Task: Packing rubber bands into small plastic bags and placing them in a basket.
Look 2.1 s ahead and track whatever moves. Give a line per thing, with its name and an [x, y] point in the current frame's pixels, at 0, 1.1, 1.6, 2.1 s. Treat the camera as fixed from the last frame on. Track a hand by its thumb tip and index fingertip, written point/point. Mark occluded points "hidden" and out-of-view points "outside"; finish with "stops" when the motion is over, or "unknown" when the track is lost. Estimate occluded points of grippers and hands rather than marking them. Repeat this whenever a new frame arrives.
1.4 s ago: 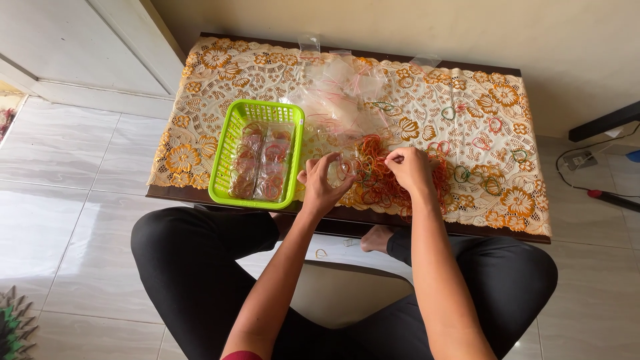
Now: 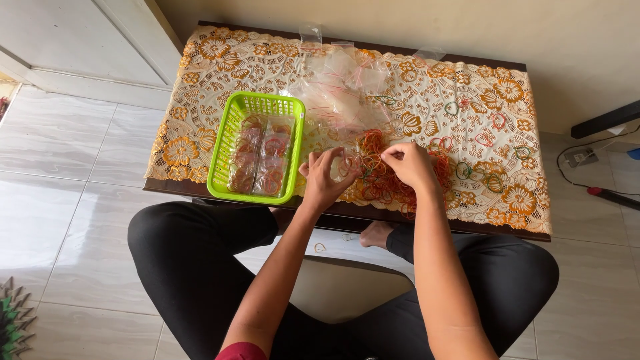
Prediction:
yellow rubber band: [374, 158] [374, 157] [387, 155] [386, 155]
right hand: [384, 157]/[382, 157] [386, 156]/[383, 155] [393, 148]/[391, 148] [394, 146]/[391, 148]

